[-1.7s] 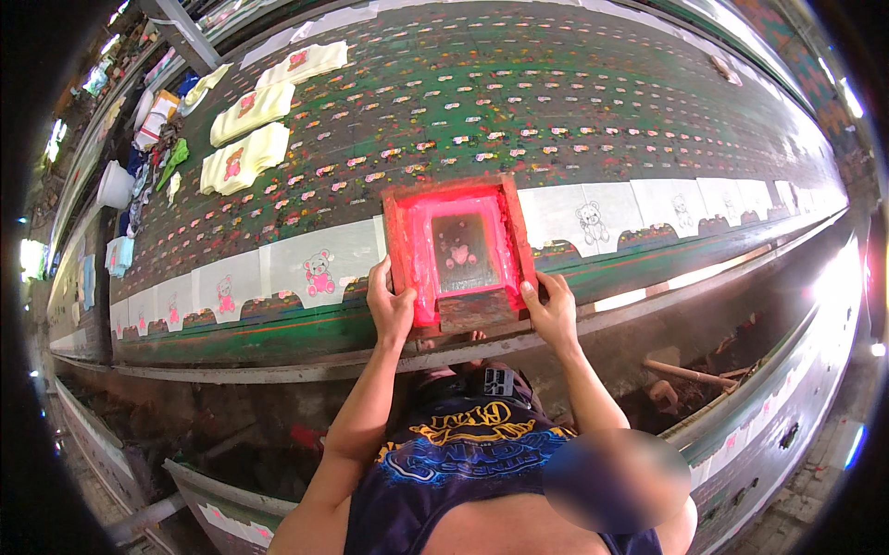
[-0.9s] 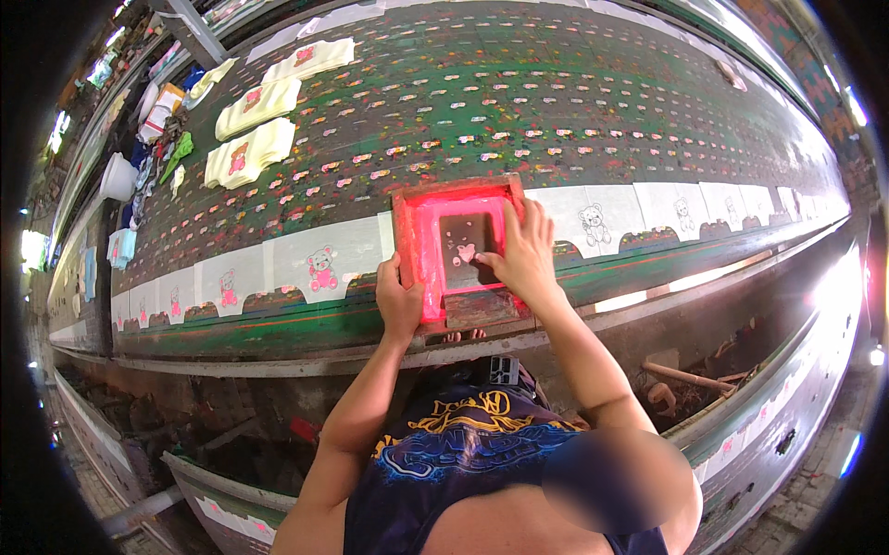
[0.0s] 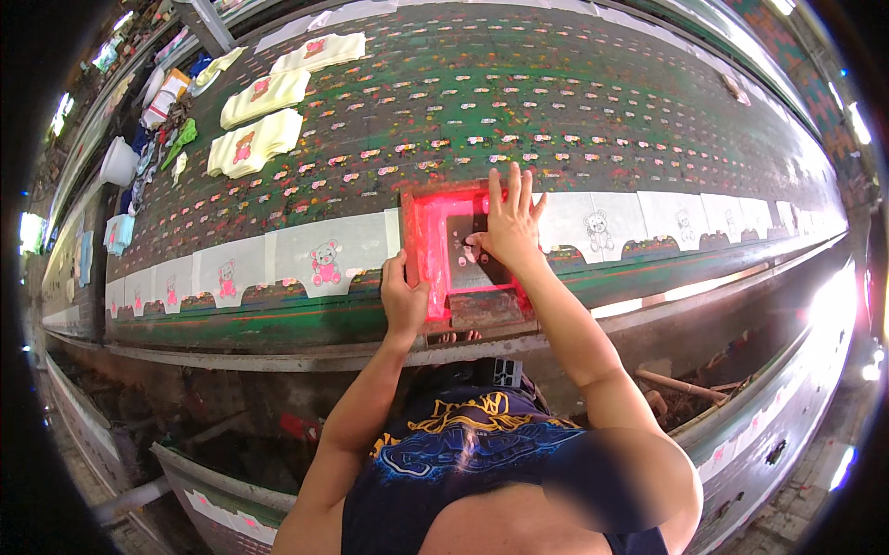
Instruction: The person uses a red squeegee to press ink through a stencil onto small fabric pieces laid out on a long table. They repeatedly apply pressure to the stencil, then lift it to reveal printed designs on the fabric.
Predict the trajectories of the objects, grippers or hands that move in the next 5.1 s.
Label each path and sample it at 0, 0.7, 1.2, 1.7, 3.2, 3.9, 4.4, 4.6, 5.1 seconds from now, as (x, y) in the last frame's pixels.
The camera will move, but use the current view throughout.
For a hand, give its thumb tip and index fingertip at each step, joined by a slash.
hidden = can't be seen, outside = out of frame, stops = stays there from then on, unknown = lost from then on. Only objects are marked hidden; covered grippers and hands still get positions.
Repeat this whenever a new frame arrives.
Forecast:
small wooden squeegee: (483, 309) (483, 309) (483, 309) (483, 309) (457, 250) (469, 238) (474, 214) (472, 255) (480, 307)
right hand: (472, 242)/(491, 174) (463, 254)/(473, 183) (463, 251)/(477, 183) (533, 261)/(550, 249) (468, 253)/(458, 246) (488, 247)/(481, 238) (487, 222)/(482, 214) (489, 262)/(481, 250) (527, 285)/(538, 271)

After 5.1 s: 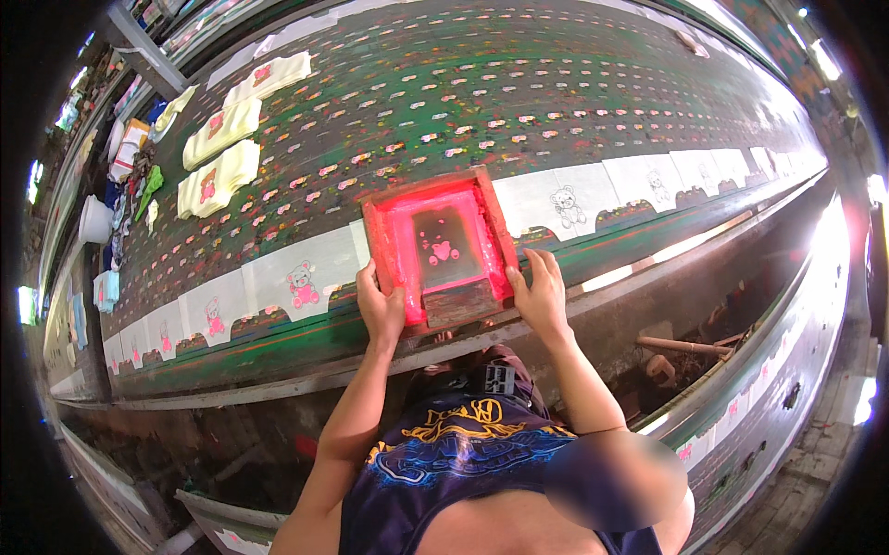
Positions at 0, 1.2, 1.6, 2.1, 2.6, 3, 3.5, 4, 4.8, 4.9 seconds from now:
wooden printing screen with pink ink: (442, 250) (551, 221) (555, 221) (557, 222) (557, 222) (558, 218) (563, 214) (644, 194) stops
small wooden squeegee: (460, 302) (587, 260) (577, 243) (567, 212) (572, 219) (585, 252) (589, 264) (668, 234) (680, 225) (677, 223)
left hand: (394, 285)/(375, 260) (511, 254)/(494, 228) (514, 249)/(498, 226) (515, 252)/(499, 228) (517, 254)/(500, 228) (517, 252)/(501, 224) (522, 252)/(506, 221) (613, 223)/(604, 194) stops
right hand: (502, 274)/(512, 258) (606, 267)/(606, 245) (594, 250)/(585, 239) (578, 217)/(571, 205) (581, 222)/(577, 216) (598, 262)/(591, 246) (618, 232)/(618, 231) (681, 210)/(679, 209) (682, 237)/(677, 223) (679, 233)/(673, 221)

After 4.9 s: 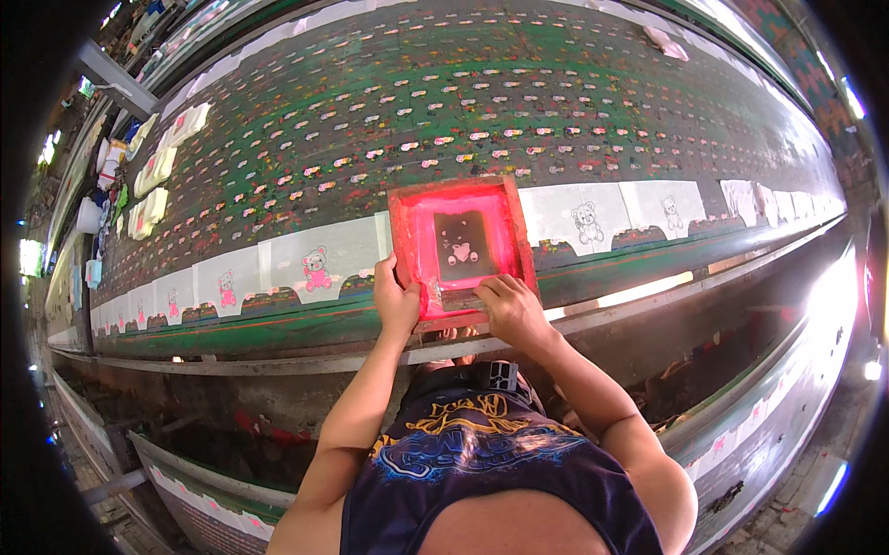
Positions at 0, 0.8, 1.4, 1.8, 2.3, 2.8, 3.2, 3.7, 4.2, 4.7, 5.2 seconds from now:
wooden printing screen with pink ink: (460, 251) (463, 254) (462, 251) (460, 249) (560, 225) (577, 232) stops
small wooden squeegee: (472, 298) (454, 203) (467, 294) (477, 302) (586, 278) (608, 277) stops
left hand: (410, 282)/(395, 255) (417, 284)/(398, 255) (416, 282)/(399, 252) (413, 282)/(396, 253) (512, 262)/(500, 229) (526, 264)/(513, 233) stops
right hand: (494, 308)/(480, 292) (473, 209)/(471, 204) (497, 304)/(482, 284) (528, 274)/(537, 267) (617, 253)/(620, 250) (629, 264)/(634, 252) (606, 256)/(623, 217) (576, 229)/(582, 169) unknown

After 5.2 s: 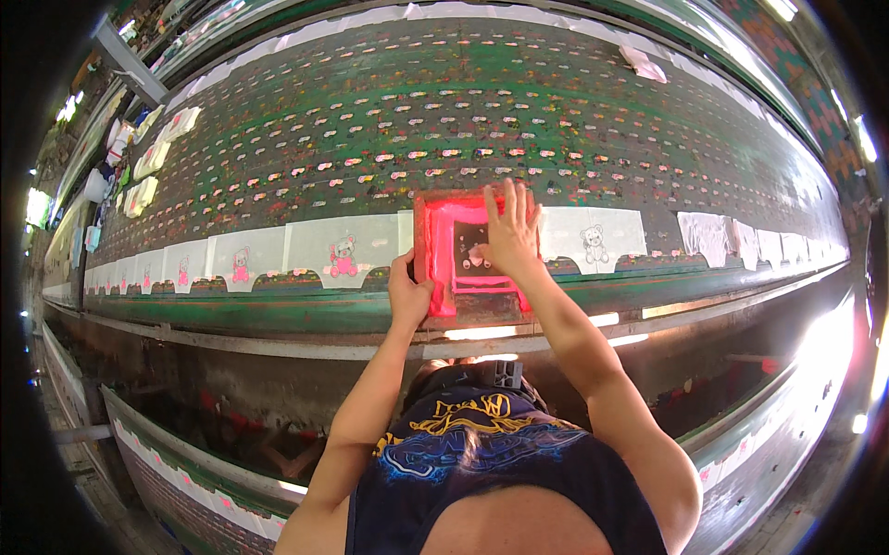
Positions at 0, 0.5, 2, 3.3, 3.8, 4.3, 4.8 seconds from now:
wooden printing screen with pink ink: (478, 258) (478, 257) (475, 258) (476, 263) (509, 252) (583, 253) (579, 255)
small wooden squeegee: (486, 307) (486, 307) (485, 308) (480, 314) (516, 308) (589, 302) (603, 298)
left hand: (428, 281)/(413, 252) (429, 280)/(412, 251) (428, 278)/(414, 250) (428, 286)/(414, 258) (456, 283)/(445, 252) (535, 278)/(526, 250) (536, 277)/(526, 251)
right hand: (476, 254)/(488, 187) (486, 258)/(500, 193) (502, 306)/(507, 281) (493, 327)/(487, 302) (566, 285)/(574, 275) (631, 283)/(633, 275) (611, 319)/(610, 296)

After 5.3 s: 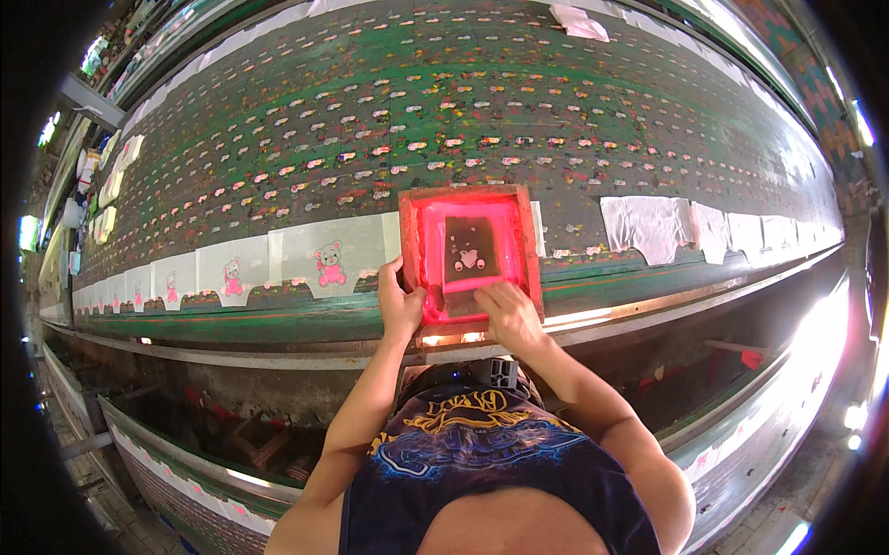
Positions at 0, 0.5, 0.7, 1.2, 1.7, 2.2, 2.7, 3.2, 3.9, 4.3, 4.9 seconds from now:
wooden printing screen with pink ink: (469, 259) (471, 258) (471, 257) (470, 260) (469, 256) (471, 257) (467, 255) (471, 255) (467, 255) (429, 265) (241, 370)
small wooden squeegee: (474, 298) (472, 252) (464, 228) (454, 292) (465, 302) (477, 219) (481, 304) (471, 207) (475, 312) (449, 328) (282, 403)
left hand: (416, 286)/(401, 259) (420, 288)/(403, 258) (418, 287)/(402, 257) (411, 276)/(405, 259) (410, 273)/(402, 257) (410, 274)/(401, 255) (409, 273)/(399, 255) (409, 274)/(402, 255) (412, 282)/(397, 255) (373, 305)/(354, 275) (246, 421)/(220, 412)
right hand: (493, 310)/(480, 293) (488, 261)/(479, 248) (480, 238)/(472, 227) (472, 302)/(459, 286) (485, 305)/(471, 292) (492, 231)/(486, 221) (501, 313)/(490, 298) (480, 217)/(478, 209) (521, 291)/(535, 272) (490, 311)/(513, 278) (282, 338)/(289, 325)

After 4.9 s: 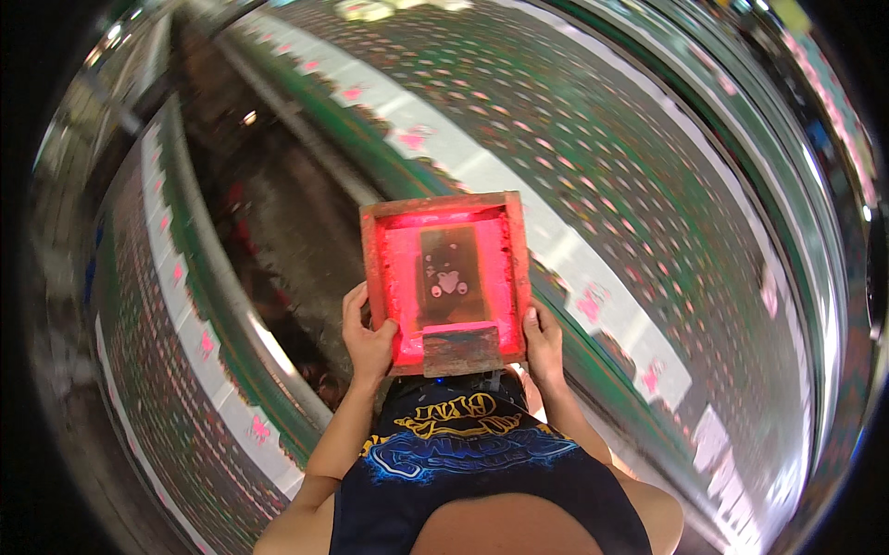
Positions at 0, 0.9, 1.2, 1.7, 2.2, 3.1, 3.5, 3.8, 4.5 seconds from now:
wooden printing screen with pink ink: (447, 284) (250, 152) (242, 127) (230, 80) (217, 55) (221, 27) (259, 6) outside outside
small wooden squeegee: (460, 350) (274, 166) (253, 137) (233, 87) (217, 60) (214, 36) (245, 18) (261, 11) outside
left hand: (389, 321)/(373, 287) (234, 193)/(213, 185) (187, 147)/(178, 141) (155, 35)/(151, 46) (187, 21)/(186, 24) (180, 47)/(183, 44) (203, 27)/(206, 26) (224, 13)/(227, 12) outside
right hand: (526, 309)/(521, 300) (294, 116)/(301, 134) (272, 92)/(274, 109) (251, 53)/(251, 68) (233, 34)/(235, 46) (231, 16)/(231, 25) (260, 2)/(261, 9) outside/(274, 3) outside

